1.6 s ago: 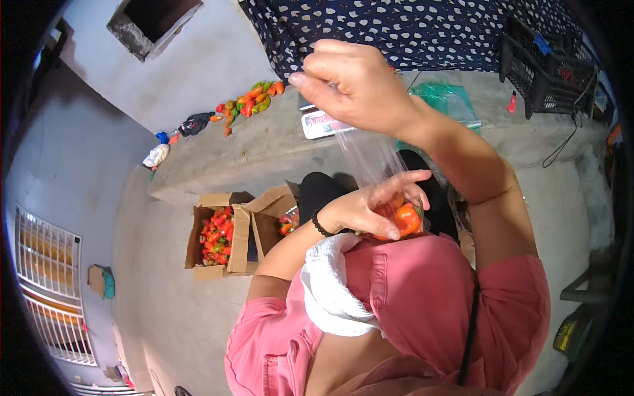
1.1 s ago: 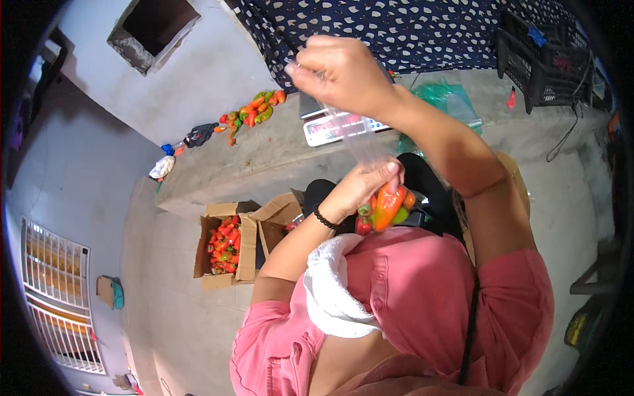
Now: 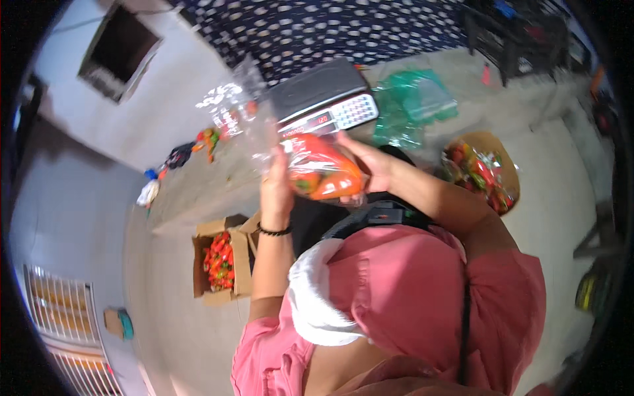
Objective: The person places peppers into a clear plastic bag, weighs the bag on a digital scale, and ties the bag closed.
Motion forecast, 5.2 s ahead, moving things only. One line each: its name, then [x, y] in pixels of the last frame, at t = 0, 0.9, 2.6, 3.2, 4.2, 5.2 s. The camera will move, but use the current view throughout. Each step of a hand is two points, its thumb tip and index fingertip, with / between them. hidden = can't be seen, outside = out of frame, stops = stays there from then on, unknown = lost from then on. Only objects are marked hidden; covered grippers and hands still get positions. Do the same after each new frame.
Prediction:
clear plastic bag filled with peppers: [319, 166] [283, 158] [336, 231] [314, 239] [345, 173] [329, 190]
left hand: [273, 146]/[282, 125] [236, 154]/[251, 134] [336, 215]/[339, 212] [320, 210]/[315, 188] [300, 111]/[336, 97] [308, 141]/[303, 110]
right hand: [340, 136]/[316, 162] [335, 178]/[319, 156] [350, 216]/[358, 218] [346, 185]/[349, 172] [281, 88]/[289, 79] [293, 110]/[308, 99]

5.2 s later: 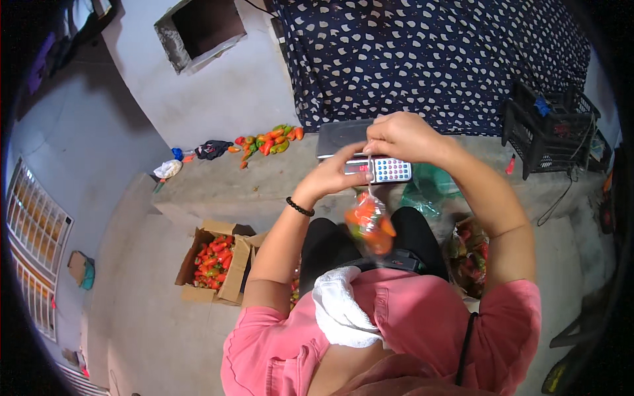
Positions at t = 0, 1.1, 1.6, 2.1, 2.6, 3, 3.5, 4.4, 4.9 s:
clear plastic bag filled with peppers: [371, 223] [381, 187] [366, 215] [380, 228] [369, 178] [386, 211] [370, 214] [404, 232] [396, 234]
left hand: [368, 177]/[368, 151] [378, 182]/[374, 164] [365, 185]/[363, 190] [353, 195]/[355, 192] [359, 164]/[361, 165] [369, 156]/[370, 158] [366, 158]/[367, 157] [399, 207]/[402, 206] [399, 212]/[400, 214]
right hand: [369, 148]/[380, 144] [379, 149]/[393, 145] [384, 178]/[388, 186] [371, 204]/[361, 213] [377, 159]/[370, 171] [384, 164]/[383, 176] [375, 168]/[367, 169] [401, 216]/[409, 208] [402, 217]/[407, 214]

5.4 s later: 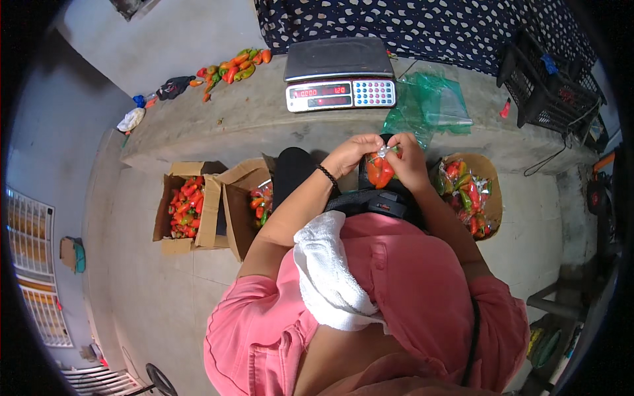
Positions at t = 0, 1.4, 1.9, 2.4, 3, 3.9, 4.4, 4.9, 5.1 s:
clear plastic bag filled with peppers: [380, 168] [382, 169] [383, 169] [383, 174] [388, 169] [389, 173] [388, 172] [388, 178] [391, 179]
left hand: [381, 144]/[383, 149] [383, 137]/[382, 146] [382, 140]/[383, 147] [385, 143]/[390, 150] [383, 143]/[388, 146] [389, 146]/[393, 151] [392, 148]/[393, 158] [391, 152]/[393, 160] [396, 152]/[396, 154]
right hand: [389, 151]/[392, 147] [387, 150]/[393, 145] [388, 149]/[394, 147] [388, 152]/[391, 147] [393, 150]/[393, 144] [394, 153]/[399, 151] [396, 160]/[402, 154] stops

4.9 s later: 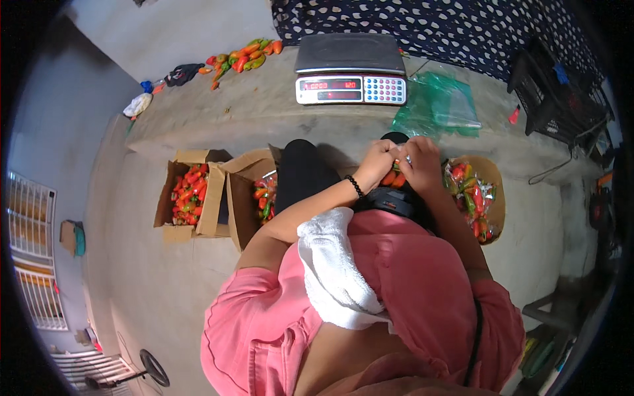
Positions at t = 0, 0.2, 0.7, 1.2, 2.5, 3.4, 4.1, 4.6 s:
empty clear plastic bag: [267, 180] [267, 180] [267, 180] [267, 180] [279, 178] [301, 150] [298, 150] [331, 149]
red and green pepper pair: hidden hidden hidden hidden hidden [290, 179] [270, 197] [331, 51]
left hand: [398, 150]/[400, 158] [403, 151]/[403, 153] [259, 160]/[263, 158] [263, 219]/[265, 218] [290, 186]/[291, 185] [297, 187]/[294, 174] [256, 191]/[268, 186] [337, 55]/[325, 52]
right hand: [402, 159]/[406, 150] [406, 160]/[410, 152] [501, 166]/[507, 164] [398, 149]/[404, 135] [352, 147]/[345, 127] [322, 162]/[312, 152] [317, 158]/[309, 149] [343, 154]/[337, 147]

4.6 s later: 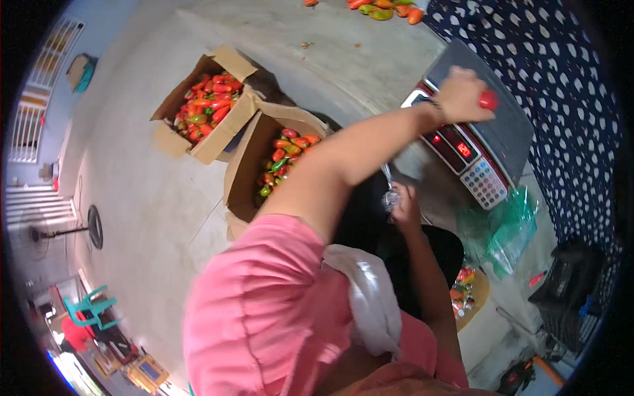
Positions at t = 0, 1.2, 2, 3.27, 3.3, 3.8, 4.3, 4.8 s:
empty clear plastic bag: [390, 194] [401, 200] [407, 215] [404, 206] [402, 203] [383, 199] [388, 206] [393, 214]
handful of three orange peppers: hidden hidden [316, 148] [312, 156] [312, 157] [294, 140] [534, 106] [506, 119]
left hand: [488, 119]/[478, 97] [304, 144]/[292, 138] [322, 163]/[322, 149] [322, 168]/[321, 157] [321, 170]/[319, 159] [290, 123]/[298, 119] [528, 145]/[534, 119] [496, 147]/[503, 130]
right hand: [395, 200]/[395, 186] [398, 199]/[398, 196] [407, 230]/[409, 221] [399, 231]/[395, 225] [398, 229]/[395, 222] [383, 196]/[383, 189] [384, 187]/[385, 178] [387, 185]/[390, 175]

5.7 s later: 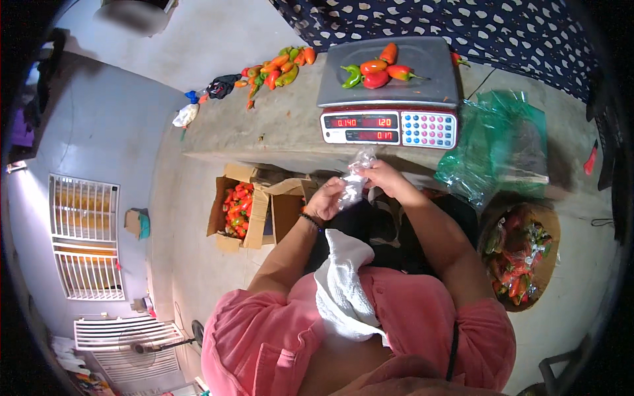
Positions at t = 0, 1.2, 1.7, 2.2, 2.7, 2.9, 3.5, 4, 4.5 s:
empty clear plastic bag: [355, 180] [395, 193] [411, 216] [418, 222] [417, 223] [417, 224] [396, 223] [380, 213] [373, 192]
small red-orange pepper: hidden hidden hidden hidden hidden [344, 207] [283, 187] [355, 47] [360, 58]
left hand: [341, 183]/[348, 180] [290, 206]/[292, 207] [324, 238]/[324, 241] [342, 220]/[335, 221] [346, 214]/[341, 206] [354, 211]/[351, 203] [288, 184]/[283, 183] [356, 54]/[354, 42] [335, 90]/[331, 82]
right hand: [355, 170]/[352, 173] [385, 174]/[385, 175] [402, 205]/[405, 202] [401, 213]/[406, 213] [401, 214]/[404, 211] [402, 214]/[404, 209] [383, 208]/[383, 204] [363, 203]/[362, 200] [354, 165]/[354, 168]

